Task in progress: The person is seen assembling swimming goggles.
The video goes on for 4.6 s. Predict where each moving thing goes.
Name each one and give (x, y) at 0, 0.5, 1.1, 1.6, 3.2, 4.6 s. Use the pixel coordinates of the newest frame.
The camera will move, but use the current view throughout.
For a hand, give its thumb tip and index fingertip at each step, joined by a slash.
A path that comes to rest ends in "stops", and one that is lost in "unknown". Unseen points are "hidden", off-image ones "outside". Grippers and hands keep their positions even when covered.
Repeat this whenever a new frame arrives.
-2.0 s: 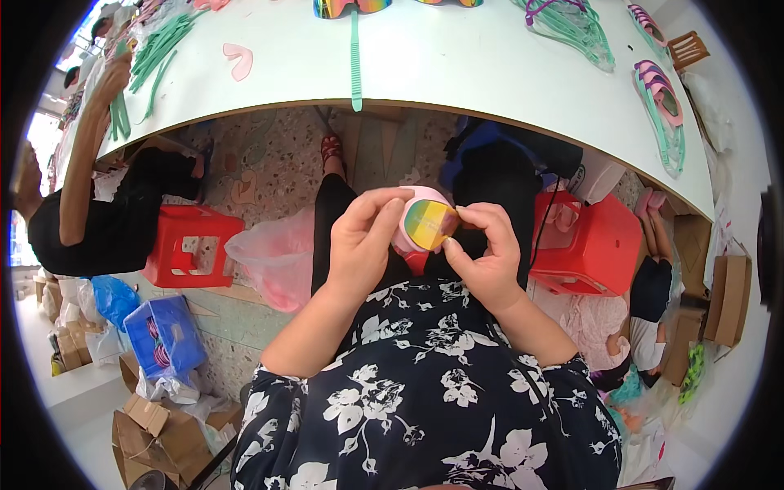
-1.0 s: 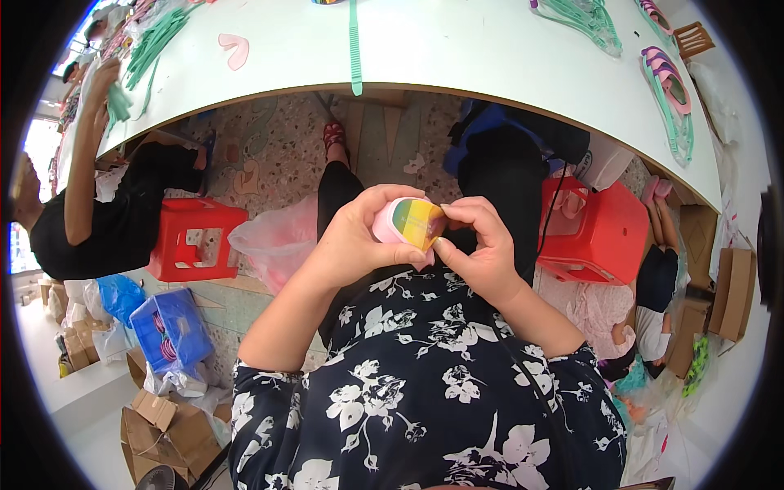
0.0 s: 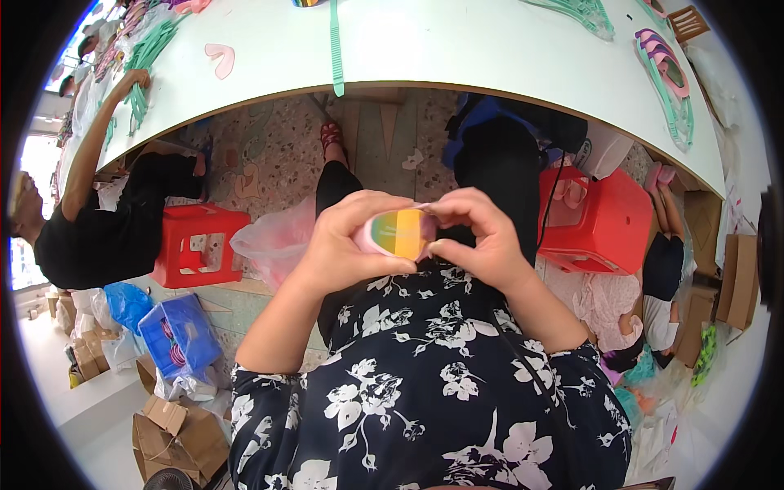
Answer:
pink goggle gasket with rainbow lens: (397, 233) (400, 242) (399, 238) (384, 230) (407, 245) (409, 222)
left hand: (412, 270)/(408, 208) (396, 282)/(402, 210) (390, 264)/(391, 203) (394, 256)/(385, 201) (393, 267)/(388, 218) (389, 241)/(370, 201)
right hand: (435, 248)/(437, 209) (441, 235)/(426, 217) (438, 230)/(426, 220) (418, 273)/(414, 214) (456, 212)/(427, 219) (469, 220)/(440, 204)

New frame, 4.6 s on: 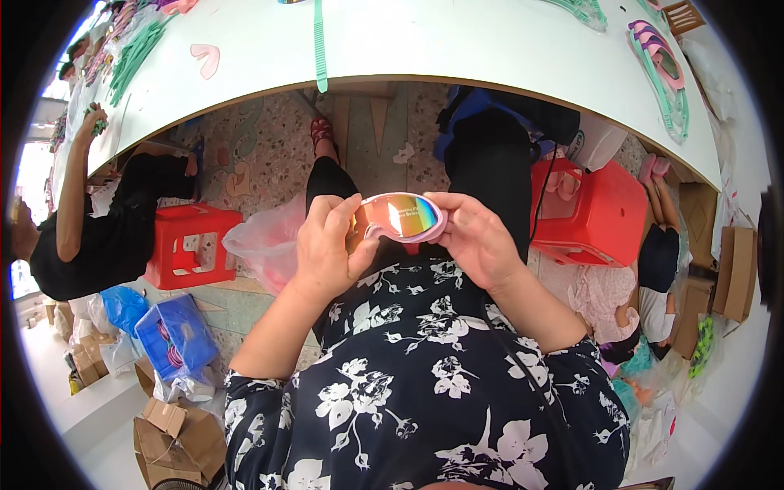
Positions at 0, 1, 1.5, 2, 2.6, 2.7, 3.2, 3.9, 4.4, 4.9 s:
pink goggle gasket with rainbow lens: (397, 218) (404, 200) (393, 190) (415, 206) (424, 211) (425, 211) (429, 214) (424, 231) (414, 231) (432, 230)
left hand: (377, 238)/(356, 197) (403, 224)/(364, 185) (399, 214)/(358, 182) (416, 230)/(383, 196) (434, 243)/(389, 199) (434, 245)/(389, 200) (437, 252)/(395, 203) (413, 248)/(399, 215) (400, 234)/(391, 210) (409, 213)/(402, 210)
right hand: (458, 215)/(428, 199) (443, 226)/(436, 169) (425, 255)/(426, 185) (447, 206)/(429, 203) (421, 227)/(422, 197) (421, 227)/(423, 199) (421, 225)/(423, 201) (434, 259)/(428, 206) (410, 248)/(418, 207) (417, 247)/(425, 213)

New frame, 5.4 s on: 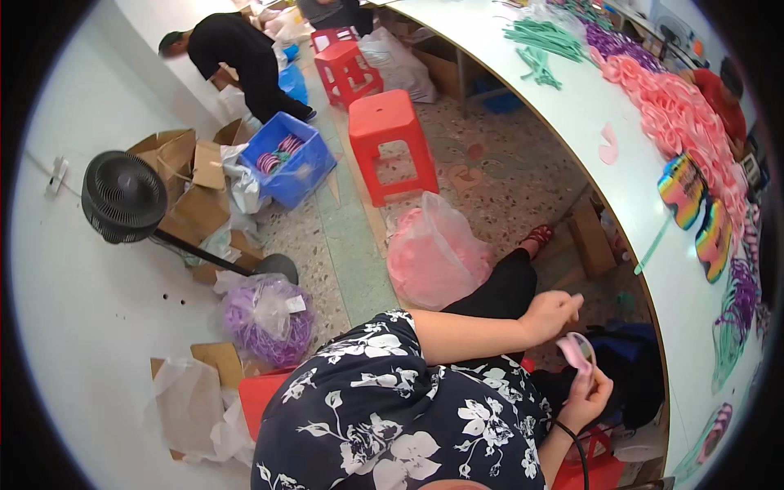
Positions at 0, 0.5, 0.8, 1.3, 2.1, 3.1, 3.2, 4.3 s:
pink goggle gasket with rainbow lens: (578, 355) (580, 346) (579, 341) (573, 350) (579, 363) (583, 356) (582, 355) (578, 398)
purple goggle frame with green strap: hidden hidden hidden hidden (613, 379) (582, 361) (582, 360) (579, 399)
left hand: (577, 301)/(571, 319) (585, 360)/(588, 362) (580, 357)/(578, 352) (577, 366)/(578, 364) (581, 382)/(587, 379) (584, 372)/(592, 365) (586, 368)/(594, 362) (584, 402)/(597, 383)
right hand: (587, 370)/(592, 370) (572, 367)/(590, 364) (563, 367)/(585, 360) (734, 320)/(731, 316) (600, 414)/(606, 414) (571, 388)/(572, 385) (570, 386)/(570, 382) (601, 401)/(610, 395)

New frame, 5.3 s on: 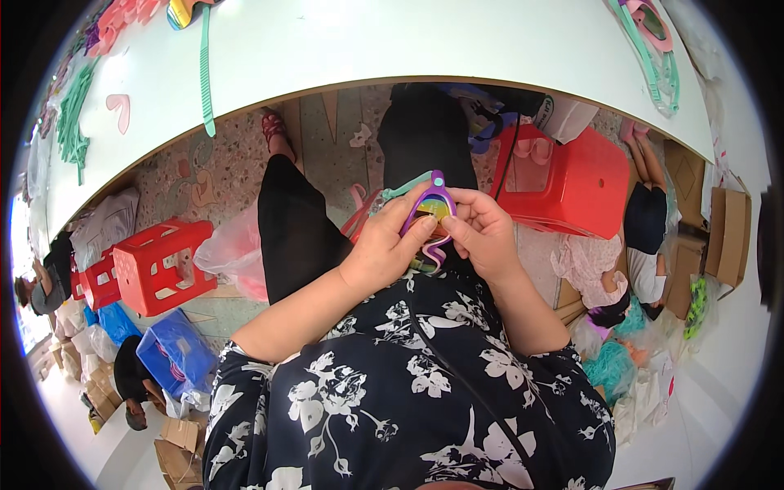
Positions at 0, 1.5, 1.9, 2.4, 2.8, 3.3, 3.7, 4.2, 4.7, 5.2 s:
pink goggle gasket with rainbow lens: (430, 228) (426, 217) (425, 210) (425, 223) (425, 235) (404, 208) (427, 235) (441, 241) stops
purple goggle frame with green strap: (430, 224) (425, 215) (424, 206) (425, 220) (425, 229) (404, 208) (427, 231) (443, 234) stops
left hand: (432, 225)/(428, 184) (411, 209)/(409, 203) (410, 239)/(400, 231) (414, 234)/(399, 225) (420, 231)/(413, 214) (361, 189)/(365, 184) (406, 212)/(414, 195) (439, 220)/(435, 216) (442, 228)/(436, 223) (440, 223)/(428, 218)
right hand: (446, 222)/(441, 197) (438, 183)/(441, 189) (432, 233)/(445, 202) (444, 236)/(453, 186) (450, 222)/(419, 198) (410, 247)/(440, 192) (443, 227)/(448, 204) (452, 224)/(452, 218) (449, 237)/(438, 221) (444, 228)/(443, 212)

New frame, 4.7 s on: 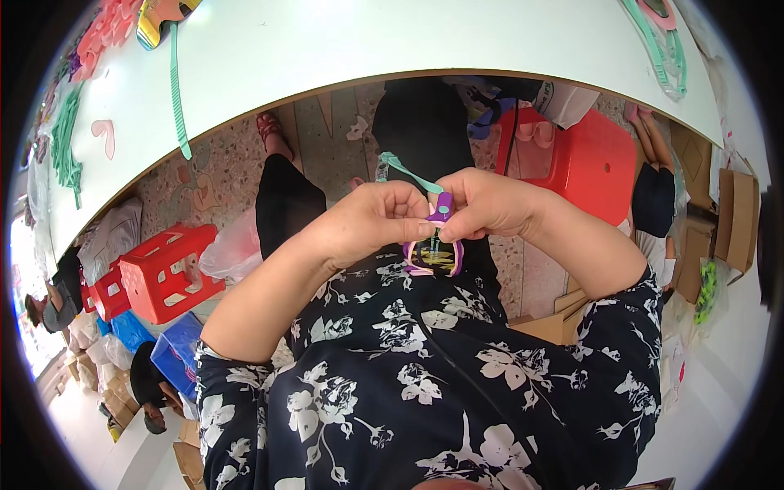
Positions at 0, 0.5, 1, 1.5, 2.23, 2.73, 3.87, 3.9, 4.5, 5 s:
pink goggle gasket with rainbow lens: (434, 249) (434, 247) (433, 233) (428, 234) (381, 244) (374, 252) (392, 274) (394, 275) (405, 279) (390, 281)
purple goggle frame with green strap: (436, 239) (435, 239) (433, 228) (426, 231) (381, 246) (374, 254) (392, 275) (393, 277) (402, 279) (388, 282)
left hand: (434, 231)/(427, 225) (432, 225)/(421, 220) (418, 209)/(410, 209) (406, 236)/(405, 230) (373, 249)/(358, 211) (377, 262)/(357, 233) (374, 303)/(366, 288) (374, 304)/(369, 288) (384, 294)/(388, 280) (366, 299)/(361, 291)
right hand: (443, 239)/(431, 222) (437, 230)/(436, 212) (438, 238)/(447, 195) (430, 237)/(437, 197) (412, 239)/(415, 211) (405, 275)/(402, 250) (404, 290)/(404, 257) (403, 290)/(404, 256) (398, 291)/(401, 258) (398, 295)/(401, 264)

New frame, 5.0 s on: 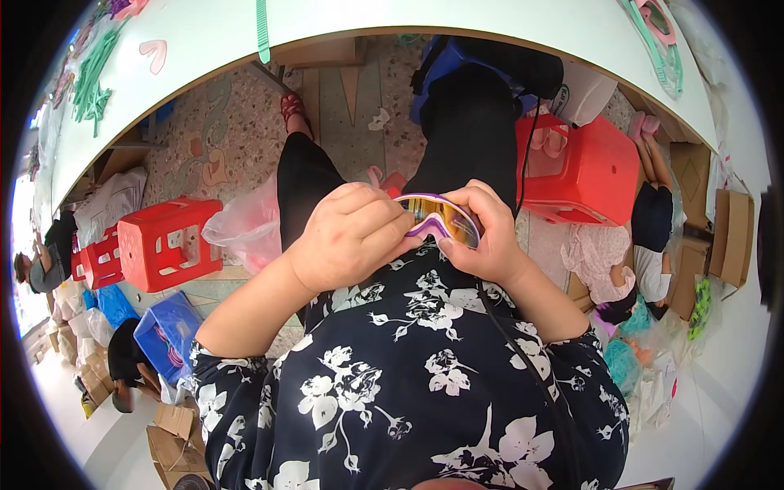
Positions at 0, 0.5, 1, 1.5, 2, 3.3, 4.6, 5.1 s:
pink goggle gasket with rainbow lens: (436, 219) (434, 229) (449, 229) (431, 224) (435, 223) (448, 193) stops
purple goggle frame with green strap: (435, 220) (434, 230) (446, 229) (432, 225) (434, 224) (446, 193) stops
left hand: (410, 238)/(413, 219) (411, 250)/(412, 230) (417, 241)/(433, 224) (417, 248)/(412, 189) (430, 255)/(424, 198) (434, 201)/(428, 176) (426, 193)/(428, 169) (429, 184)/(428, 171)
right hand: (440, 240)/(447, 206) (441, 249)/(449, 210) (437, 247)/(444, 209) (448, 247)/(455, 206) (447, 245)/(447, 198) (442, 215)/(438, 172) (441, 219)/(440, 171) (440, 212)/(442, 172)

